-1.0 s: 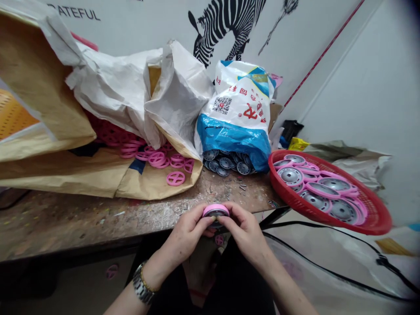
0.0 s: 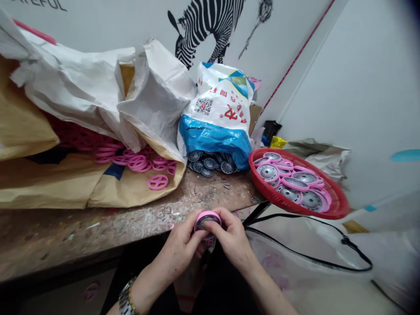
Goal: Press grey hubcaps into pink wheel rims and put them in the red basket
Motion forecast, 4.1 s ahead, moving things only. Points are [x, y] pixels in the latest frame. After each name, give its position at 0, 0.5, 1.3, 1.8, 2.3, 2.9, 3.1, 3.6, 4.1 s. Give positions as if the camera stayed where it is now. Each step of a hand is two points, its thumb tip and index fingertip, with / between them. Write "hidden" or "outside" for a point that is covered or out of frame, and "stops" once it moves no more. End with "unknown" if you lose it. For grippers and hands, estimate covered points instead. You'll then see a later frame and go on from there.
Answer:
pink wheel with grey hubcap: [208, 222] [277, 170] hidden hidden hidden hidden hidden hidden hidden
pink wheel rim: [158, 182] [158, 182] [164, 189] [168, 195] [176, 201] [189, 205] [191, 206] [201, 211] [201, 215]
grey hubcap: hidden hidden hidden hidden [208, 173] [189, 204] [190, 205] [199, 216] [200, 218]
left hand: [207, 229]/[210, 214] [185, 200]/[185, 187] [170, 182]/[166, 173] [170, 186]/[166, 177] [164, 190]/[179, 191] [183, 198]/[193, 197] [196, 209]/[198, 199] [199, 220]/[206, 212] [197, 212]/[204, 208]
right hand: [206, 222]/[206, 224] [282, 165]/[279, 162] [236, 161]/[230, 161] [212, 167]/[207, 164] [211, 177]/[203, 172] [202, 213]/[189, 200] [205, 215]/[190, 202] [202, 216]/[201, 216] [201, 214]/[201, 216]

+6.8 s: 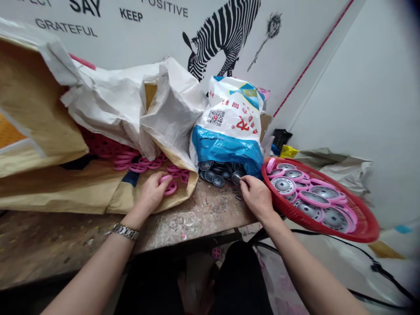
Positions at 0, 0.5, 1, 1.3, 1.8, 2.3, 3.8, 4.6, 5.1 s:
pink wheel rim: [168, 186] [179, 200] [207, 221] [212, 220] [218, 228] [254, 216] hidden hidden hidden
grey hubcap: [238, 179] [221, 202] [209, 225] [212, 227] [218, 235] [253, 221] hidden hidden hidden
white and brown paper sack: [98, 129] [98, 129] [98, 129] [98, 129] [98, 129] [98, 129] [108, 144] [132, 137] [138, 135]
yellow plastic basket: [8, 131] [8, 131] [8, 131] [8, 131] [8, 131] [8, 131] [8, 131] [8, 131] outside
left hand: [172, 177]/[172, 179] [175, 191]/[178, 190] [211, 220]/[215, 214] [210, 224]/[215, 214] [217, 232]/[224, 228] [228, 240]/[233, 225] [71, 193]/[60, 194] [120, 178]/[117, 168] outside
right hand: [242, 182]/[239, 183] [229, 201]/[229, 208] [216, 220]/[216, 215] [216, 224]/[213, 226] [220, 229]/[219, 234] [260, 217]/[253, 217] [225, 176]/[225, 173] [153, 167]/[152, 168] [154, 167]/[152, 168]

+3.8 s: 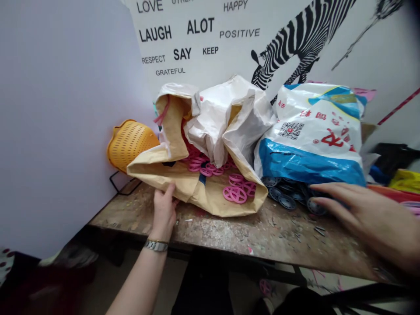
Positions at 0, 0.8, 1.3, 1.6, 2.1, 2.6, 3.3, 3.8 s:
white and brown paper sack: [203, 149] [214, 144] [216, 142] [216, 143] [207, 147] [206, 152] [206, 154] [202, 154]
yellow plastic basket: [131, 146] [131, 146] [136, 149] [137, 152] [84, 101] outside [251, 99] [251, 99]
left hand: [177, 181]/[169, 180] [204, 176]/[203, 167] [137, 160]/[112, 144] [128, 156]/[126, 156] [78, 147]/[61, 149] outside [234, 107]/[246, 89] [165, 183]/[148, 164]
right hand: [314, 195]/[309, 192] [225, 171]/[222, 171] [226, 170]/[222, 171] [225, 171]/[221, 172] [219, 182]/[213, 181] [210, 200]/[205, 187] [212, 206]/[204, 190] [179, 196]/[174, 183]

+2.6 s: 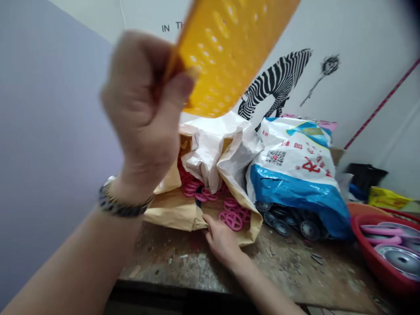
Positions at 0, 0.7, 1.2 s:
yellow plastic basket: [230, 48] [244, 141] [244, 141]
left hand: [206, 71]/[200, 72] [231, 147]/[240, 132] [161, 214]/[146, 194]
right hand: [208, 230]/[202, 216] [210, 238]/[201, 219] [175, 228]/[170, 212]

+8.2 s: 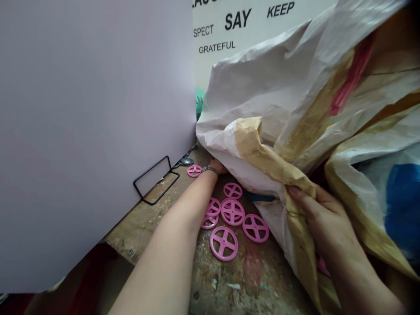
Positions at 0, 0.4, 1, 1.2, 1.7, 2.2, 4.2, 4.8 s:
white and brown paper sack: [315, 144] [312, 142] [311, 144] [311, 145] [309, 151] [310, 152] [285, 146] [285, 146]
pink wheel rim: [255, 228] [255, 228] [255, 228] [259, 239] [276, 274] [295, 304] stops
pink wheel rim: [232, 211] [232, 211] [232, 211] [232, 225] [230, 240] stops
pink wheel rim: [233, 190] [233, 190] [235, 199] [240, 205] [257, 235] [268, 257] hidden hidden

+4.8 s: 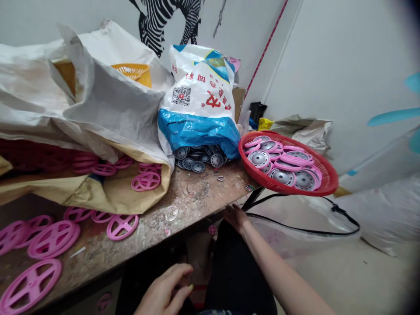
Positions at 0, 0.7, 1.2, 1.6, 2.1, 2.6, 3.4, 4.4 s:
pink wheel rim: [30, 286] [33, 290] [35, 293] [42, 292] [172, 269] [166, 239] [156, 247] [172, 246]
left hand: [189, 285]/[197, 278] [52, 291]/[32, 269] [66, 276]/[12, 261] [79, 277]/outside [181, 275]/[167, 238] [169, 236]/[175, 229] [160, 247]/[164, 238] [162, 249]/[173, 232]
right hand: [227, 202]/[225, 201] [205, 249]/[203, 248] [206, 261]/[202, 261] [186, 280]/[182, 279] [170, 250]/[172, 255] [189, 198]/[186, 196] [194, 171]/[199, 166] [178, 224]/[189, 229]

